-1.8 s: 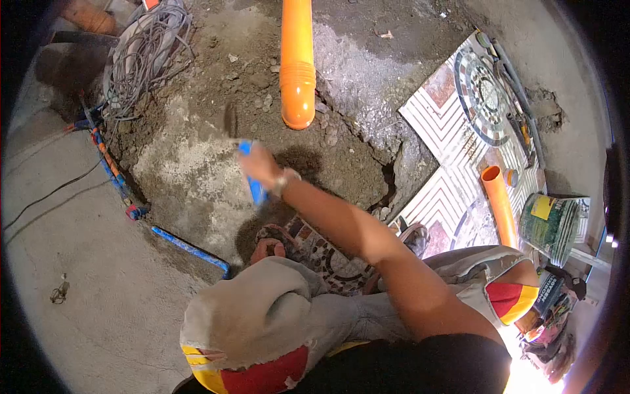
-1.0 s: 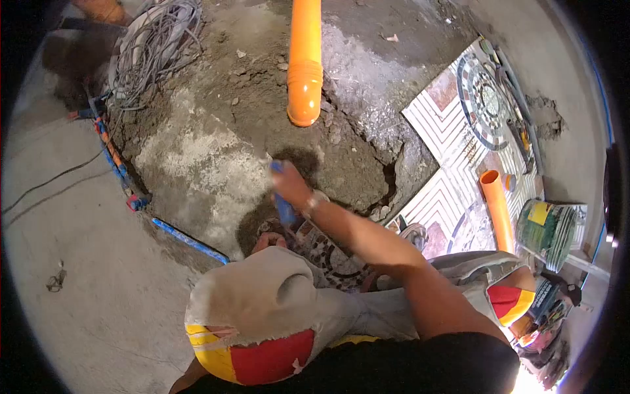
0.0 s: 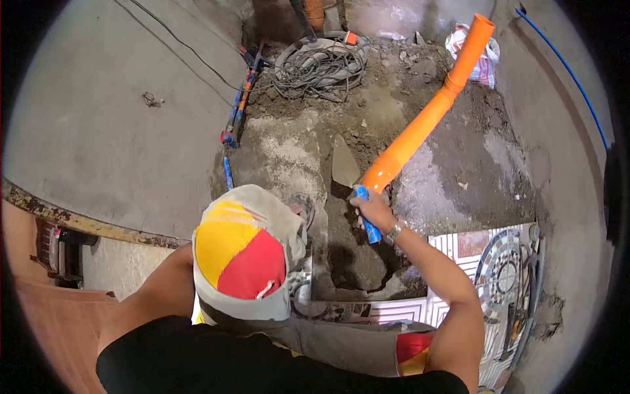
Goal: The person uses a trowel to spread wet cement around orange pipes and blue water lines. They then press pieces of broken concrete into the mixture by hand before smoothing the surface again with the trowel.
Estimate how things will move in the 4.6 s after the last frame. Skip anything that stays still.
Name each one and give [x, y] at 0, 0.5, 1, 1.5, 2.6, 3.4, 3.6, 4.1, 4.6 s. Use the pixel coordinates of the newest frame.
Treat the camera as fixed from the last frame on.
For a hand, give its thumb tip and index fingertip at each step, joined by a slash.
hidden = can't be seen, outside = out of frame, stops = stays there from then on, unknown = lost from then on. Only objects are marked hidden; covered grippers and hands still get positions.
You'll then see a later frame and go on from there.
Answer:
trowel with blue handle: [355, 186] [305, 129] [260, 124] [265, 137] [262, 80] [253, 107] [252, 101] [250, 120] [255, 99]
left hand: [270, 266]/[275, 258] [323, 154]/[323, 156] [279, 124]/[275, 130] [284, 149]/[279, 154] [262, 90]/[258, 89] [258, 127]/[249, 110] [260, 117]/[248, 104] [264, 138]/[250, 125] [261, 109]/[251, 99]
right hand: [352, 200]/[358, 203] [358, 171]/[362, 168] [426, 213]/[429, 216] [451, 201]/[449, 205] [437, 201]/[440, 203] [436, 197]/[437, 200] [435, 202]/[435, 206] stops

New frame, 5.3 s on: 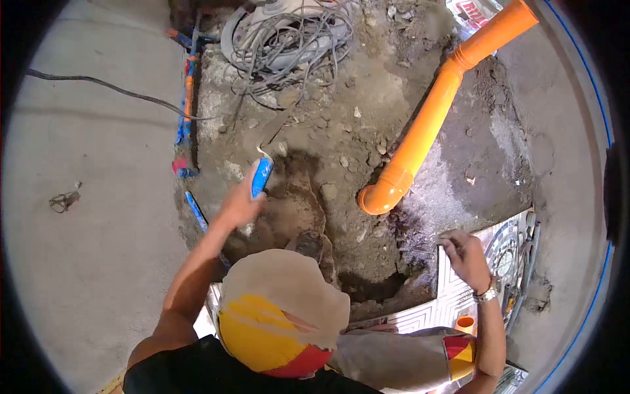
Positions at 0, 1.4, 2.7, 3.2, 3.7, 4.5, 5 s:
trowel with blue handle: [264, 153] hidden [259, 143] hidden hidden [223, 217] [275, 172]
coiled bundle of grey cable and hose: [288, 44] hidden [285, 65] hidden hidden [282, 56] [282, 56]

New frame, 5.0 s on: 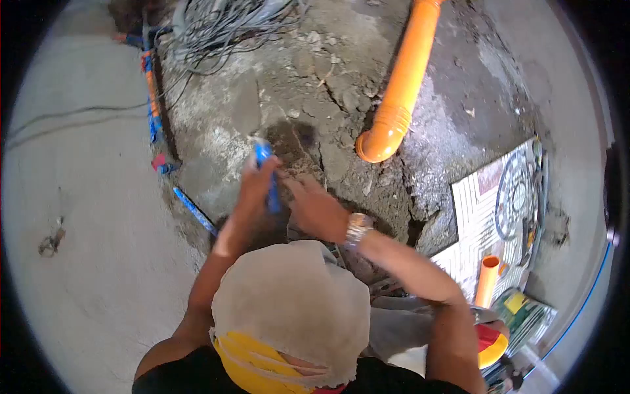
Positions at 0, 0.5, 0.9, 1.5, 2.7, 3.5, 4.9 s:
trowel with blue handle: [257, 139] [269, 116] [261, 69] [304, 36] [338, 147] [498, 216] [489, 222]
left hand: [270, 155]/[272, 158] [266, 142]/[261, 123] [263, 95]/[253, 83] [299, 63]/[297, 50] [344, 156]/[346, 165] [367, 191]/[381, 177] [349, 124]/[359, 98]
right hand: [298, 204]/[300, 189] [490, 216]/[487, 208] [520, 209]/[520, 200] [518, 215]/[517, 206] [413, 199]/[409, 188] [487, 235]/[489, 230] [479, 240]/[481, 235]

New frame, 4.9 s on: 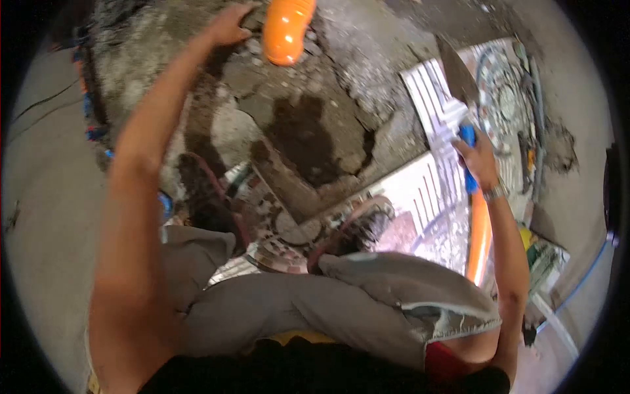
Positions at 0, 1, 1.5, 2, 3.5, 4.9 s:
trowel with blue handle: [466, 116] [459, 112] [459, 117] [453, 102] [454, 102] [441, 115]
flat oval piece of broken concrete: [253, 18] [361, 142] stops
large angular piece of broken concrete: [241, 77] [241, 77] [241, 77] [241, 77] [301, 99] [338, 167]
left hand: [247, 29]/[251, 2] [363, 143]/[348, 139] [360, 143]/[350, 137] [363, 148]/[350, 135] [293, 89]/[302, 77] [323, 177]/[344, 157]
right hand: [455, 141]/[460, 137] [449, 138]/[452, 135] [449, 140]/[453, 138] [444, 128]/[445, 123] [444, 127]/[444, 119] [436, 141]/[438, 137]

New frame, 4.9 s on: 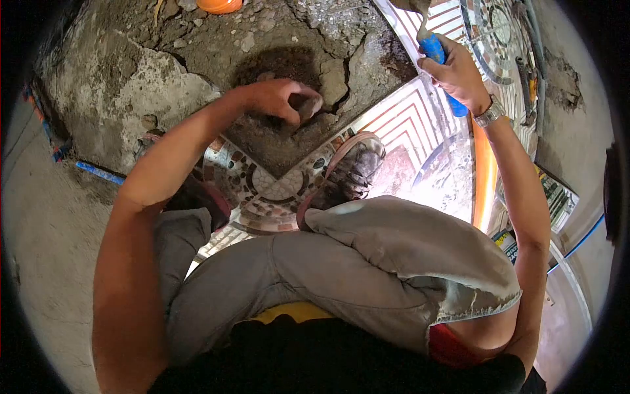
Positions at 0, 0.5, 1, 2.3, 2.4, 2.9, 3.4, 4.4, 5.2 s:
trowel with blue handle: [423, 30] [422, 29] [418, 29] [414, 36] [411, 34] [417, 39] [416, 43] [411, 41] hidden
large angular piece of broken concrete: [305, 106] [306, 117] [313, 113] [300, 121] stops
small lump of broken concrete: hidden hidden hidden hidden hidden [163, 10] [326, 86] [329, 103] hidden
left hand: [292, 121]/[314, 94] [289, 134]/[320, 110] [300, 139]/[305, 110] [233, 51]/[232, 46] [231, 47]/[233, 38] [164, 7]/outside [329, 92]/[331, 82] [333, 105]/[337, 97] unknown
right hand: [422, 60]/[424, 56] [421, 62]/[423, 56] [419, 64]/[420, 56] [409, 57]/[420, 61] [407, 57]/[418, 59] [412, 62]/[422, 64] stops

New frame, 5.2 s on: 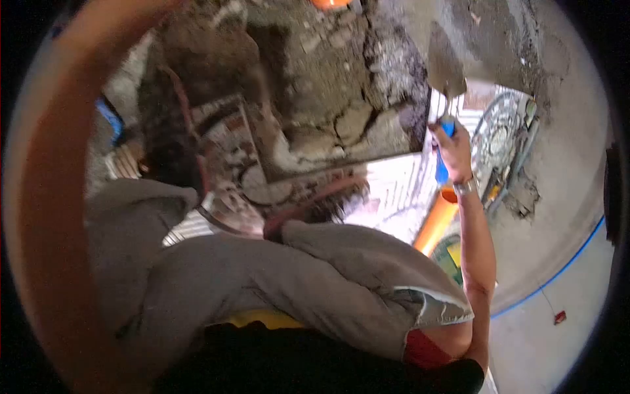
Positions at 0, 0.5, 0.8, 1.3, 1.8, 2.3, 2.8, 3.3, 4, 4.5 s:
trowel with blue handle: hidden hidden [457, 122] [445, 126] [449, 132] [446, 136] [440, 122] [430, 115] outside [346, 28]
grey chunk of broken concrete: hidden hidden [348, 103] [326, 104] [324, 116] hidden hidden hidden hidden hidden

